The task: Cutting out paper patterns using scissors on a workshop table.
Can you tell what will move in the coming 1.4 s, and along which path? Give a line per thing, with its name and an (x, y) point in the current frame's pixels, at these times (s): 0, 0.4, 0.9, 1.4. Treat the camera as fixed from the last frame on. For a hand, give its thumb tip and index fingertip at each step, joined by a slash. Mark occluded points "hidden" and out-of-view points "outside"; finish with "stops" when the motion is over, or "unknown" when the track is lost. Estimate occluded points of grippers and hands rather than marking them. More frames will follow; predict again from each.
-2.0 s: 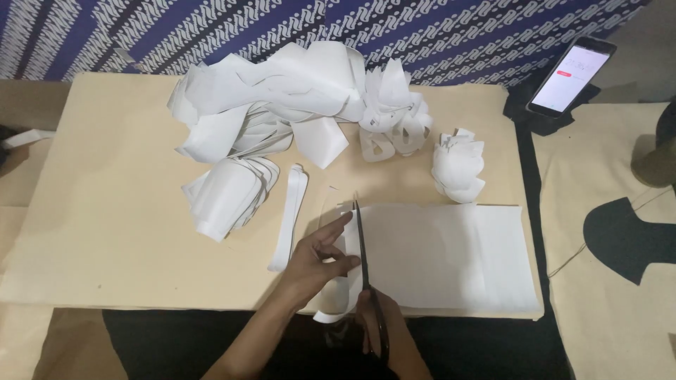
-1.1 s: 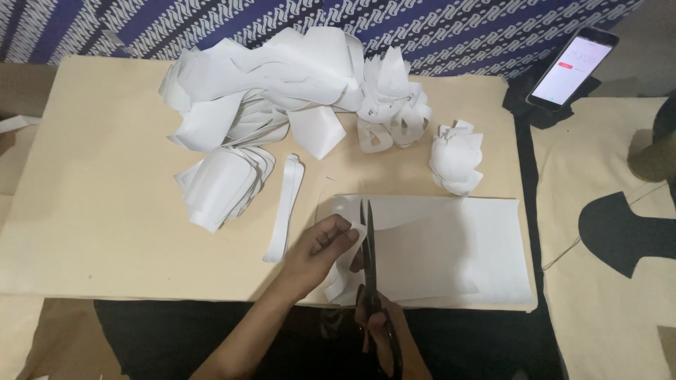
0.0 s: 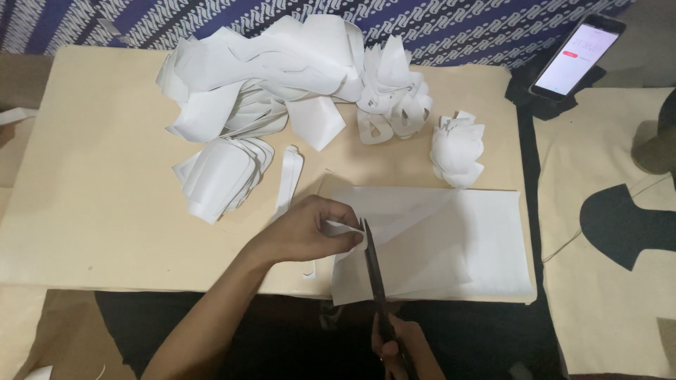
narrow white paper strip: (340, 226) (358, 212) (353, 221) (360, 205)
left hand: (359, 235)/(357, 240) (369, 230)/(363, 219) (373, 249)/(362, 229) (374, 260)/(371, 219)
right hand: (372, 331)/(381, 342) (375, 324)/(351, 333) (377, 338)/(362, 318) (370, 328)/(368, 338)

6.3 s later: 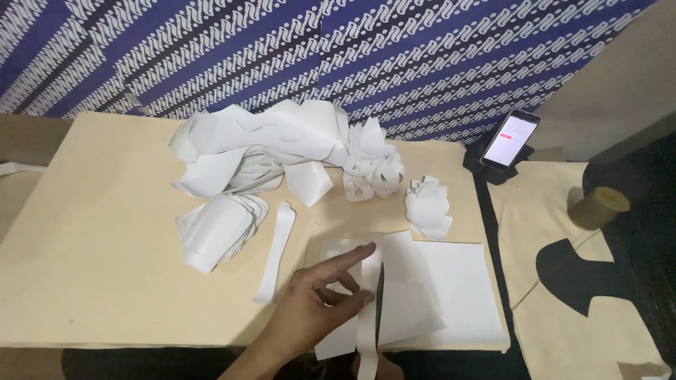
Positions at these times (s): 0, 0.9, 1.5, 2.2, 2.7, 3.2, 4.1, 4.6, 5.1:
black scissors: hidden (376, 332) (376, 337) (376, 346) (376, 355) (375, 363) (395, 369) (399, 363) (409, 365)
narrow white paper strip: (368, 317) (362, 325) (364, 337) (340, 349) (362, 326) (343, 302) (325, 304) (275, 243) (288, 230)
left hand: (367, 296)/(372, 247) (366, 315)/(370, 260) (382, 286)/(375, 299) (377, 279)/(372, 291) (375, 294)/(371, 308) (374, 303)/(366, 320) (337, 312)/(322, 328) (272, 233)/(270, 236) (307, 242)/(302, 235)

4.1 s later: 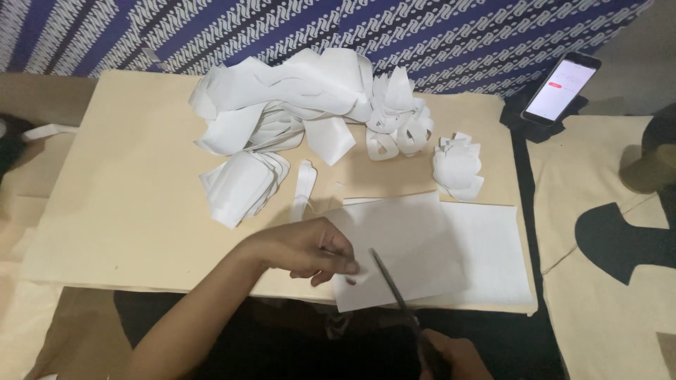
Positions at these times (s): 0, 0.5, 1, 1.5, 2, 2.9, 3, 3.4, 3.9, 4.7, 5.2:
black scissors: (414, 327) (418, 322) (429, 324) (342, 295) (339, 286) (457, 301) (466, 310) (458, 313) (449, 308) (482, 321) (496, 339)
narrow white paper strip: (343, 262) (295, 201) (307, 188) (310, 202) (310, 203) (308, 186) (310, 179) (305, 208) (305, 204) (294, 208) (294, 208)
white paper sheet: (396, 251) (396, 251) (396, 251) (396, 251) (396, 251) (396, 251) (396, 251) (396, 251) (396, 251) (405, 251) (424, 227)
left hand: (356, 271)/(341, 285) (293, 192)/(291, 195) (329, 202)/(323, 195) (308, 214)/(315, 199) (313, 213)/(312, 205) (332, 216)/(330, 189) (322, 195)/(316, 189) (304, 187)/(310, 190) (302, 189)/(294, 193) (370, 227)/(369, 221) (389, 175)/(375, 167)
right hand: (417, 357)/(414, 356) (404, 342)/(408, 354) (418, 357)/(411, 349) (347, 291)/(332, 301) (334, 292)/(328, 302) (437, 320)/(453, 319) (443, 323)/(459, 324) (437, 326)/(458, 325) (428, 326)/(450, 322) (463, 336)/(473, 338) (472, 347)/(487, 346)

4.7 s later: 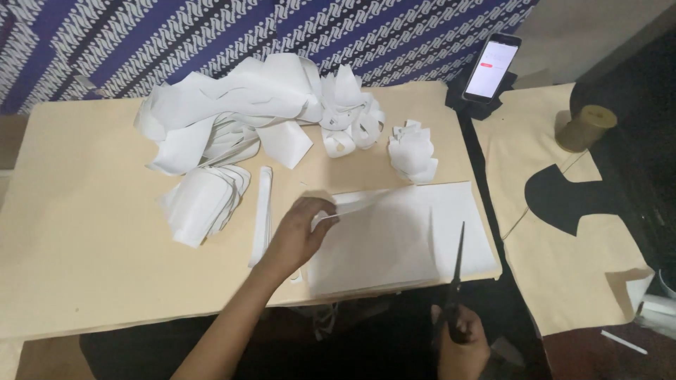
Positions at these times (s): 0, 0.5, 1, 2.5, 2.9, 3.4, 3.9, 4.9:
black scissors: (454, 292) (468, 307) (386, 331) (353, 308) (353, 311) (352, 312) (349, 309) (346, 314)
white paper sheet: (372, 237) (390, 212) (387, 225) (388, 213) (387, 215) (386, 215) (384, 219) (381, 228)
left hand: (335, 219)/(333, 214) (349, 168)/(335, 162) (345, 272)/(344, 251) (344, 262)/(343, 242) (344, 265)/(342, 245) (341, 259)/(339, 239) (340, 266)/(338, 245) (335, 269)/(332, 247)
right hand: (438, 310)/(449, 310) (448, 318)/(461, 315) (377, 351)/(374, 337) (347, 312)/(340, 335) (348, 326)/(340, 336) (346, 326)/(339, 341) (343, 315)/(338, 340) (340, 315)/(334, 343)

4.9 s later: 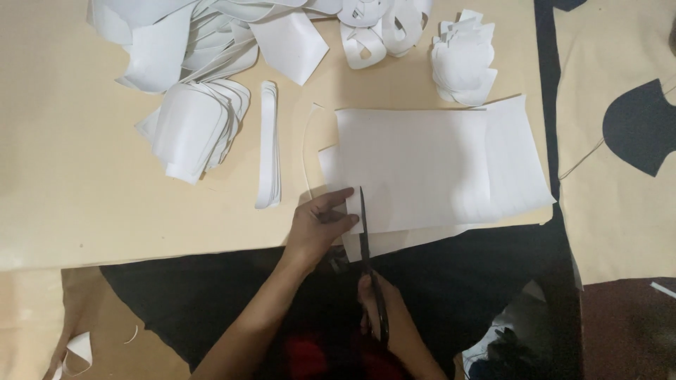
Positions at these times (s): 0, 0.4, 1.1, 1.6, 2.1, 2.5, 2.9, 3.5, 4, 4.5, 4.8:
black scissors: (368, 264) (367, 263) (366, 259) (366, 259) (365, 251) (366, 251) (367, 243) (366, 241) (368, 233) (368, 241) (369, 224)
left hand: (356, 218)/(353, 190) (357, 218)/(352, 190) (355, 212)/(351, 185) (355, 212)/(351, 185) (354, 203)/(347, 174) (355, 199)/(348, 170) (351, 189)/(344, 159) (349, 178)/(340, 148) (348, 169)/(340, 140) (344, 157)/(337, 127) (348, 159)/(340, 126)
right hand: (361, 266)/(354, 293) (358, 267)/(353, 294) (357, 256)/(349, 288) (352, 259)/(351, 285) (355, 245)/(350, 277) (355, 253)/(354, 278) (373, 314)/(372, 314) (353, 238)/(355, 268) (360, 252)/(372, 276) (397, 292)/(380, 313) (379, 271)/(384, 284)

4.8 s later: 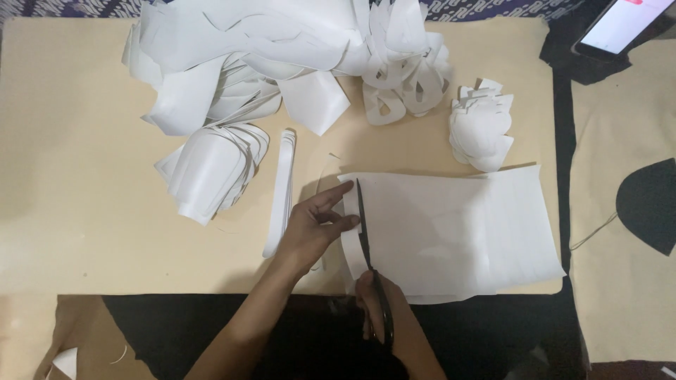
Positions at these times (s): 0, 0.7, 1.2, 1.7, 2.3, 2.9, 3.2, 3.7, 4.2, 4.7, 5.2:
black scissors: (371, 267) (369, 267) (372, 255) (376, 269) (381, 280) (392, 295) (394, 290) (385, 282) (382, 304) (385, 281) (387, 287)
narrow white paper strip: hidden (349, 242) (351, 244) (349, 277) (336, 272) (348, 247) (347, 245) (366, 224) (341, 241) (348, 244) (350, 224)
white paper sheet: (416, 234) (417, 233) (422, 235) (419, 250) stops
left hand: (357, 221)/(351, 184) (354, 221)/(346, 178) (356, 230)/(349, 181) (360, 223)/(348, 244) (361, 237)/(356, 252) (366, 244)/(365, 258) (369, 251)/(366, 260) (382, 253)/(377, 240) (378, 270)/(370, 249) (381, 279)/(371, 255) (379, 286)/(369, 234)
right hand: (377, 319)/(381, 331) (362, 280)/(369, 307) (369, 265)/(371, 284) (380, 292)/(357, 287) (388, 305)/(370, 301) (390, 299)/(382, 309) (408, 325)/(400, 313) (384, 299)/(373, 304) (384, 348)/(358, 319) (360, 295)/(375, 304) (385, 347)/(398, 353)

